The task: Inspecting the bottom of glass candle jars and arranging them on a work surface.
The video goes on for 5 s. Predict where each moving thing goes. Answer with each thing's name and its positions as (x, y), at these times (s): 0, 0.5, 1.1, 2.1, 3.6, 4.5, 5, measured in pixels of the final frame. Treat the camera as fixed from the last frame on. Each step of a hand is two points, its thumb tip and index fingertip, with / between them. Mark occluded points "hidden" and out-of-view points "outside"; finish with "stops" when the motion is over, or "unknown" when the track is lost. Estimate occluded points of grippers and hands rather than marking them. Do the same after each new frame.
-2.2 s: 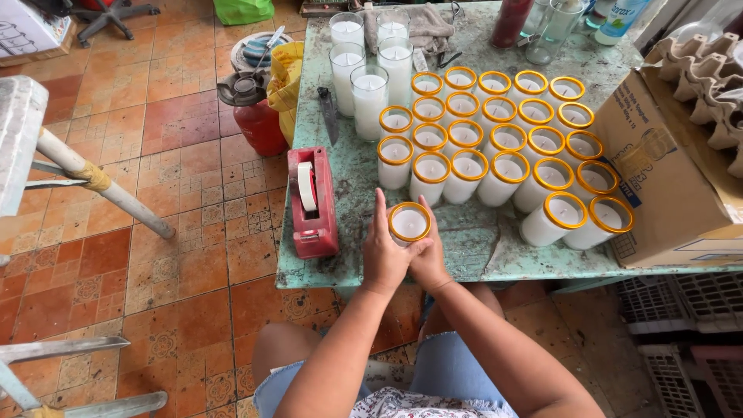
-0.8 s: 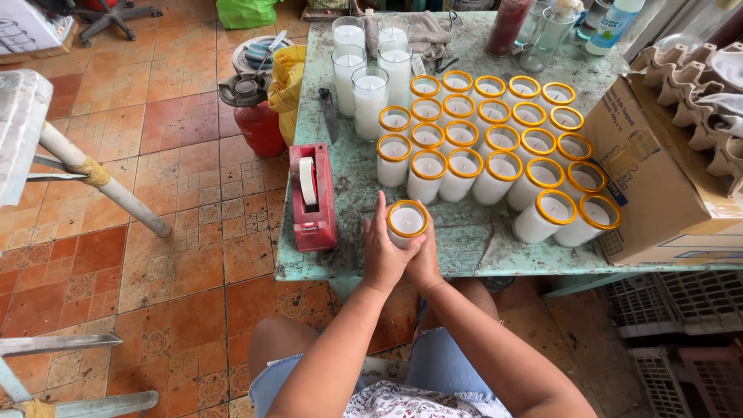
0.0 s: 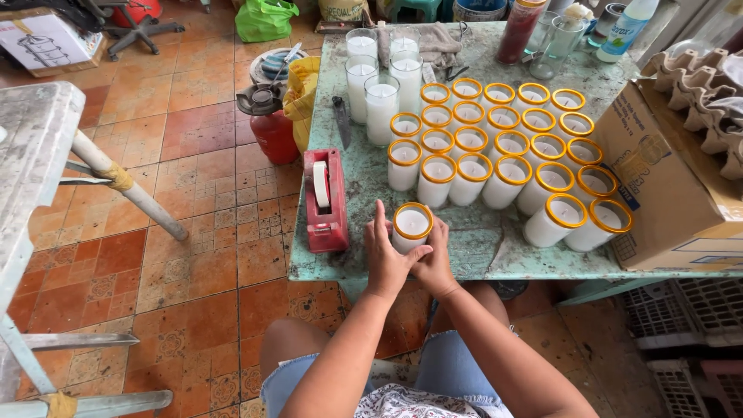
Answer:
left hand: (433, 248)/(376, 202) (418, 244)/(367, 201) (306, 217)/(308, 230) (320, 248)/(321, 256) (400, 248)/(383, 249) (398, 242)/(383, 244) (401, 244)/(381, 240)
right hand: (395, 255)/(427, 207) (393, 252)/(417, 219) (348, 280)/(348, 255) (335, 238)/(337, 224) (399, 275)/(383, 221) (412, 247)/(383, 221) (411, 249)/(385, 222)

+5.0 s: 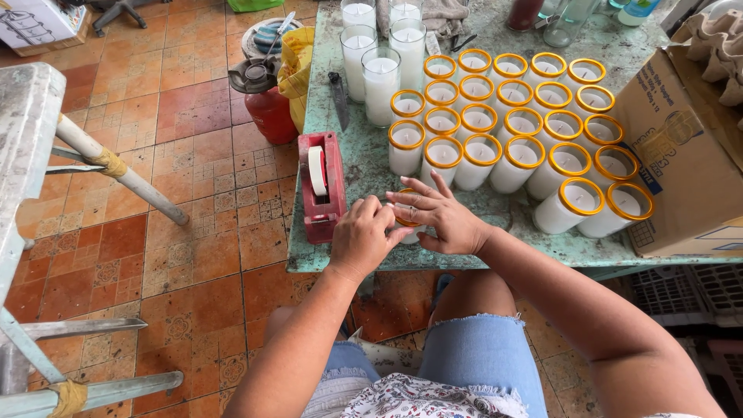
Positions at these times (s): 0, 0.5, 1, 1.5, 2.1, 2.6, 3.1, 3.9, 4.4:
white candle jar with orange rim: (410, 217) (409, 220) (411, 221) (414, 215) (416, 216) (424, 218) (427, 221) stops
left hand: (406, 233)/(385, 230) (396, 230)/(381, 229) (399, 220)/(377, 216) (428, 239)/(386, 178) (439, 234)/(384, 175) (429, 241)/(388, 176) (426, 240)/(387, 175) (450, 236)/(405, 188) (450, 245)/(396, 186)
right hand: (417, 238)/(388, 210) (402, 241)/(390, 212) (405, 239)/(393, 199) (399, 243)/(444, 182) (397, 238)/(437, 184) (408, 252)/(424, 184) (415, 253)/(424, 182) (407, 242)/(446, 189) (412, 247)/(444, 188)

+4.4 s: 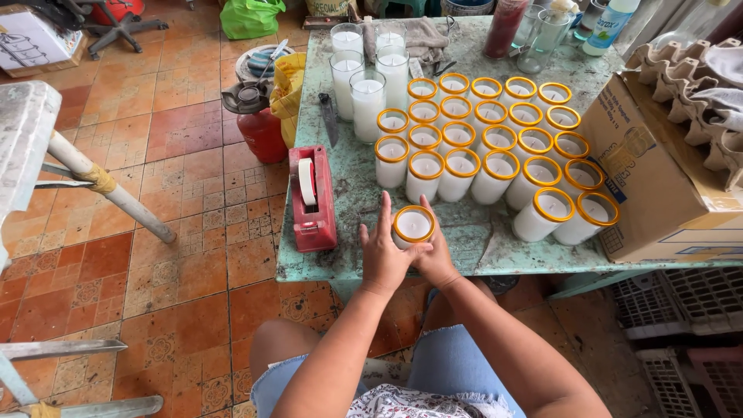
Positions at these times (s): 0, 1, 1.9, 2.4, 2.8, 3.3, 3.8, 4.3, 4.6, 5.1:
white candle jar with orange rim: (413, 228) (420, 226) (421, 230) (604, 13) (539, 127) (459, 224) (430, 224) (431, 222) (431, 221) (371, 254)
white candle jar with orange rim: (568, 149) (568, 149) (568, 149) (568, 149) (568, 149) (568, 149) (568, 149) (569, 140) (600, 104) (433, 217)
left hand: (434, 247)/(382, 192) (402, 259)/(400, 227) (372, 253)/(381, 227) (377, 248)/(387, 232) (377, 251)/(388, 237) (447, 262)/(413, 206) (444, 243)/(417, 199) (446, 241)/(418, 196) (446, 240)/(419, 196) (393, 274)/(358, 230)
right hand: (398, 251)/(427, 195) (401, 258)/(418, 193) (433, 252)/(410, 208) (587, 40)/outside (532, 151)/(556, 91) (456, 246)/(454, 203) (560, 147)/(594, 101) (549, 151)/(591, 96) (584, 125)/(630, 41) (436, 233)/(422, 189)

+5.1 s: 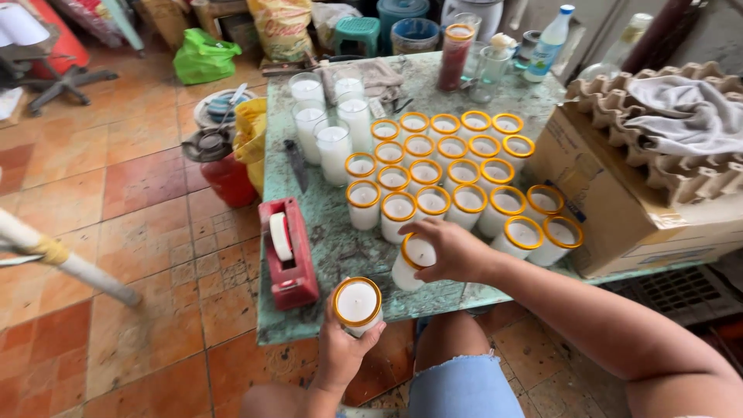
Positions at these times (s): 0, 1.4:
white candle jar with orange rim: (358, 307) (554, 146)
white candle jar with orange rim: (414, 260) (396, 258)
left hand: (382, 324)/(342, 284) (326, 327)/(286, 281)
right hand: (420, 277)/(400, 234) (542, 160)/(566, 120)

